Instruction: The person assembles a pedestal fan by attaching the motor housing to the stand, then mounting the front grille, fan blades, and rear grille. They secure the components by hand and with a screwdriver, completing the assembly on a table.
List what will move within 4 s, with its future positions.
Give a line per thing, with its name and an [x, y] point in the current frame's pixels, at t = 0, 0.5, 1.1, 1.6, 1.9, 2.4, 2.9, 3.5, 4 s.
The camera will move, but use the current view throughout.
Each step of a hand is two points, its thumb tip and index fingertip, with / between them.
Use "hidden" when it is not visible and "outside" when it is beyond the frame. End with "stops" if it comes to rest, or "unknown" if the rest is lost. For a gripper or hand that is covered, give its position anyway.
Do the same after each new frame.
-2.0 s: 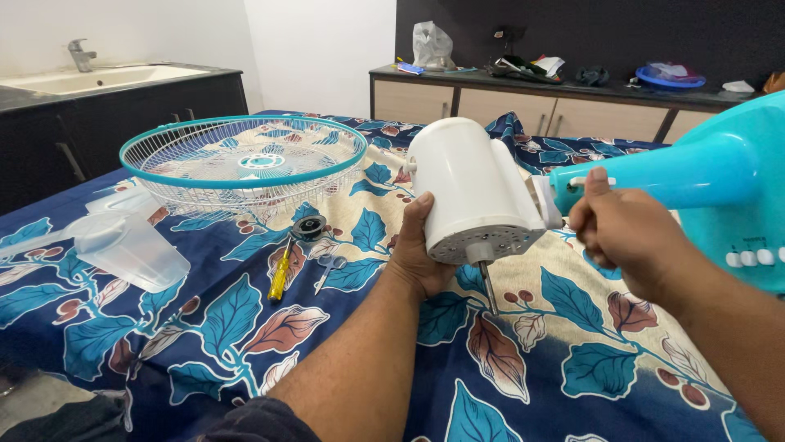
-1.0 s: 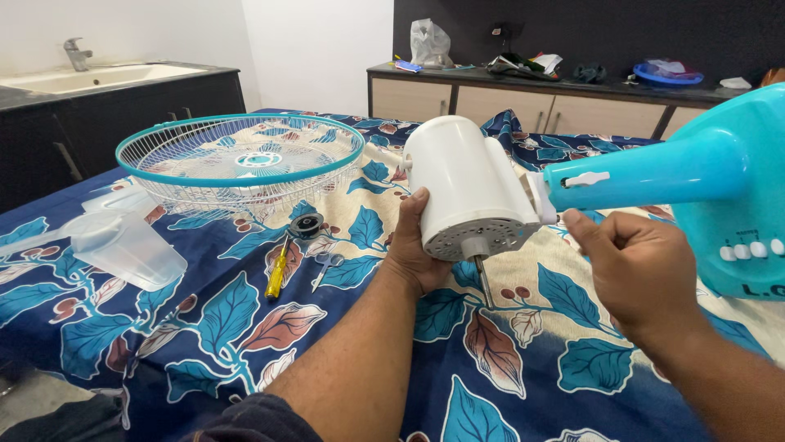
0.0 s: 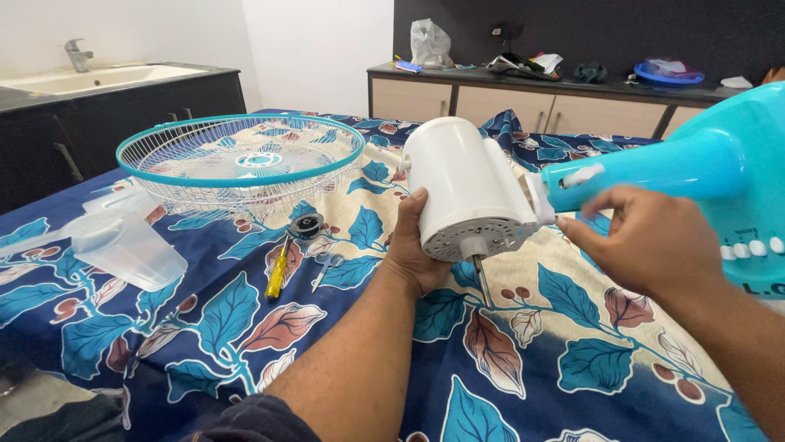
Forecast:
teal fan stand with white motor: [632, 172] [612, 180] [600, 185] [614, 194] [616, 195] [608, 194] [555, 192] stops
white wing knob: [583, 176] [552, 173] stops
yellow screwdriver: [278, 269] [278, 269] [278, 269] [278, 269] [278, 269] [278, 269] [278, 269] [278, 269] [256, 259]
left hand: [418, 192]/[460, 185] [410, 185]/[461, 185] [386, 186]/[453, 184] [443, 193]/[444, 194] [448, 193]/[446, 200] [439, 215]/[432, 214] [405, 234]/[393, 222] [266, 259]/[252, 253] [247, 263]/[250, 251]
right hand: [558, 217]/[607, 239] [721, 215]/[738, 202] [710, 239]/[734, 216] [737, 258]/[768, 236] [739, 252]/[768, 232] [735, 259]/[741, 253] [585, 249]/[608, 227] [337, 278]/[338, 245] [305, 254]/[304, 233]

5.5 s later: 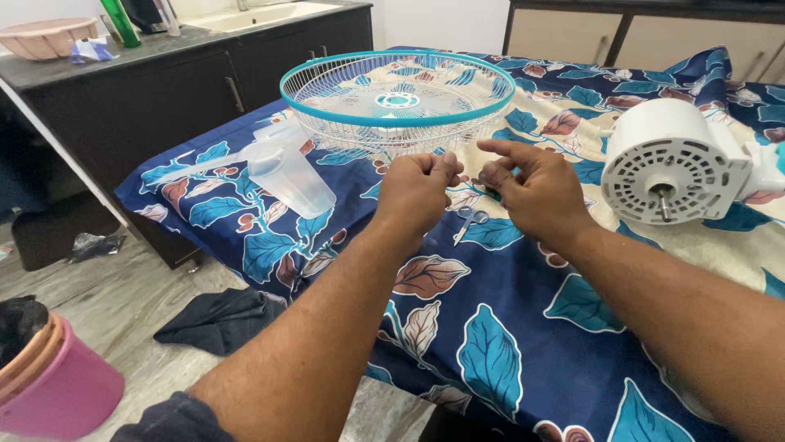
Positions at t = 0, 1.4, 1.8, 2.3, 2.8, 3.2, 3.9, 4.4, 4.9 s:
teal fan stand with white motor: [724, 166] [724, 166] [724, 166] [724, 166] outside outside outside outside [607, 155]
translucent fan blade: [266, 152] [255, 157] [165, 118] [595, 57] outside outside outside outside [535, 81]
left hand: [454, 156]/[462, 175] [308, 185]/[257, 165] [250, 169]/[184, 146] [629, 276]/[545, 165] [677, 207]/[674, 239] [767, 56]/[757, 84] [731, 63]/[721, 42] [737, 57]/[717, 52] [436, 85]/[494, 77]
right hand: [487, 170]/[480, 153] [486, 238]/[492, 242] [486, 230]/[495, 234] [646, 160]/[582, 170] outside outside outside outside [581, 178]/[572, 160]

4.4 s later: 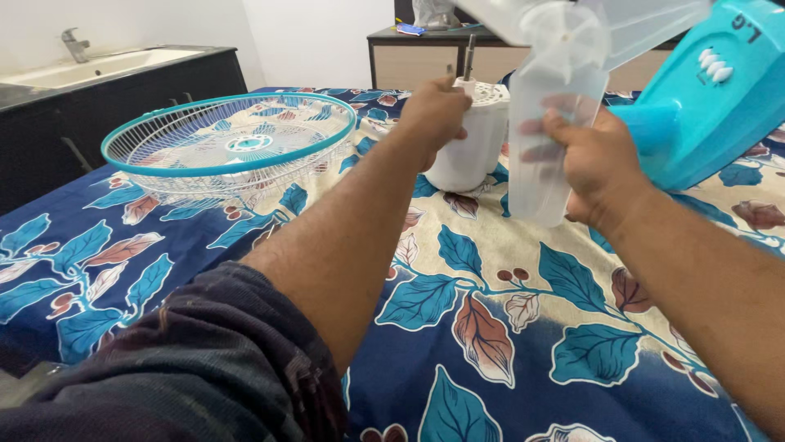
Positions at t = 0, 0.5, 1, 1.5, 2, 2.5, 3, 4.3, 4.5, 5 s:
teal fan stand with white motor: [635, 129] [320, 183] stops
translucent fan blade: [564, 37] [316, 122] [97, 248] [17, 283] [63, 265] [59, 273] stops
teal-rimmed wire grille: [248, 144] [248, 144] [248, 144] [228, 148] [240, 148] [249, 130] [265, 59] [260, 100] [259, 108] [286, 113]
white plastic lock nut: hidden hidden hidden hidden hidden hidden hidden [269, 157] [269, 157] [318, 184]
left hand: [468, 89]/[464, 84] [232, 133]/[294, 119] outside outside [63, 311]/[35, 301] [131, 212]/[127, 213] [208, 172]/[213, 179] [188, 189]/[195, 191] [106, 213]/[118, 205] [305, 185]/[305, 139]
right hand: [553, 112]/[547, 101] [364, 197]/[362, 182] [211, 267]/[207, 227] [250, 154]/[274, 176] [286, 140]/[294, 155] [323, 107]/[329, 123] [356, 54]/[360, 67] [364, 116]/[369, 127] [371, 126]/[379, 137] [411, 142]/[406, 144]

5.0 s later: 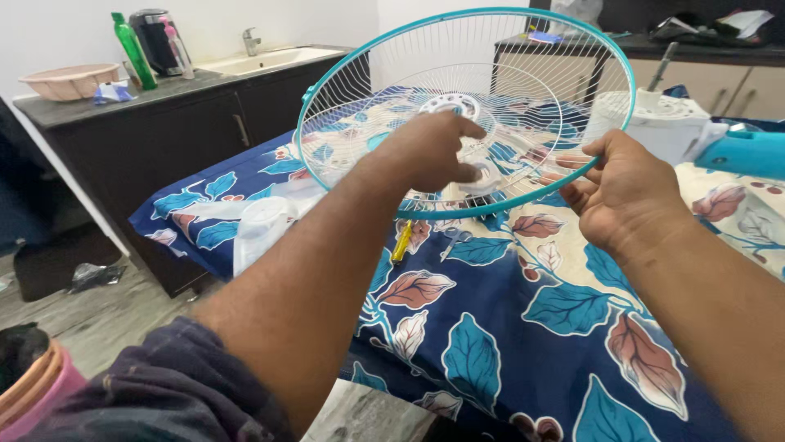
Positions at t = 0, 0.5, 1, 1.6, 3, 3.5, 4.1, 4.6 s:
teal-rimmed wire grille: [451, 107] [547, 78] [621, 27] [675, 79] [693, 96] [659, 94] [687, 82] [685, 94]
white plastic lock nut: [478, 176] [558, 146] hidden hidden [484, 137] [454, 119] [452, 110] hidden
left hand: [475, 174]/[481, 131] [560, 164]/[553, 128] outside/[358, 14] [525, 63]/[503, 98] [537, 88]/[509, 139] [499, 72]/[481, 115] [502, 71]/[491, 93] [486, 64]/[475, 98]
right hand: [595, 146]/[583, 147] [749, 120]/[726, 127] outside outside outside outside/[735, 164] outside outside

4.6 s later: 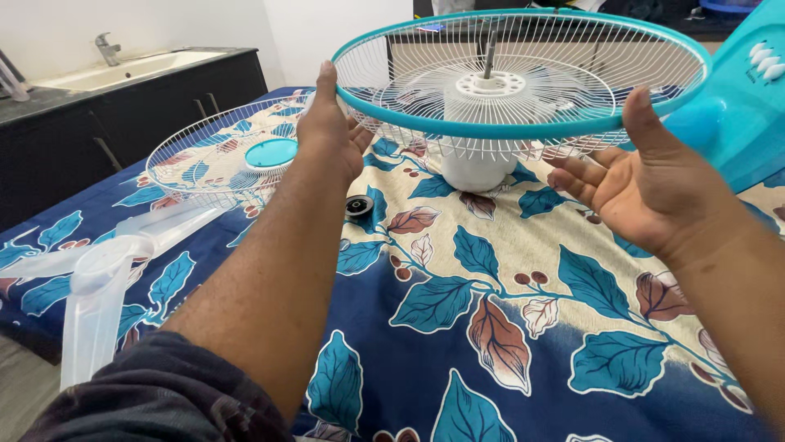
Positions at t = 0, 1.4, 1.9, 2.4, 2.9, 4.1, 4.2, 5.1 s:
teal fan stand with white motor: [693, 129] [693, 129] [693, 129] [689, 152] outside [693, 171] [726, 176] [625, 136]
teal-rimmed wire grille: [489, 85] [487, 94] [487, 94] [489, 93] [487, 103] [513, 168] [513, 165] [511, 96]
white plastic lock nut: hidden [448, 229] [560, 231] [666, 56] [639, 110] [588, 195] [580, 183] [554, 92]
left hand: [325, 64]/[334, 99] [427, 206]/[451, 224] [559, 171]/[536, 216] [514, 102]/[468, 109] [518, 192]/[460, 175] [499, 168]/[502, 170] [508, 149]/[502, 146] [512, 108]/[500, 73]
right hand: [646, 94]/[599, 113] [544, 211]/[528, 200] [534, 280]/[555, 196] [650, 75]/[690, 47] [616, 133]/[647, 107] [598, 179]/[578, 193] [590, 153]/[587, 193] [531, 143]/[554, 111]

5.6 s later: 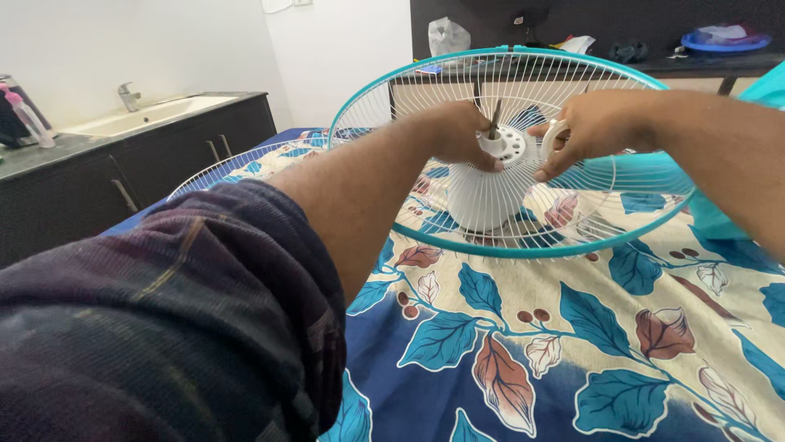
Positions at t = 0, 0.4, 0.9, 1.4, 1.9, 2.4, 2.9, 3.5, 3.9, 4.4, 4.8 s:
teal fan stand with white motor: [626, 172] [663, 162] [679, 163] [693, 162] [716, 132] [716, 144] [716, 144] [716, 144] [716, 144] [716, 144] [642, 190]
teal-rimmed wire grille: [500, 146] [501, 153] [500, 156] [503, 155] [500, 158] [500, 153] [497, 157] [493, 148] [493, 150] [488, 158] [489, 164]
white plastic lock nut: [553, 139] [516, 155] [510, 148] [520, 145] [528, 86] [507, 138] [499, 142] [502, 139] [501, 140] [496, 150] [497, 160]
left hand: [500, 176]/[486, 141] [503, 151]/[488, 143] [499, 148]/[493, 142] [498, 165]/[493, 143] [498, 161]/[491, 145] [514, 190]/[480, 100] [508, 191]/[487, 121] [432, 114]/[435, 80] [360, 178]/[362, 179] [338, 174]/[335, 170] [332, 179]/[337, 181]
right hand: [538, 182]/[552, 174] [498, 203]/[513, 145] [488, 194]/[516, 133] [497, 188]/[521, 139] [528, 78]/[530, 93] [498, 164]/[511, 129] [483, 170]/[517, 137] [486, 167]/[507, 133] [483, 167]/[497, 113] [492, 170]/[503, 139] [483, 188]/[516, 159]

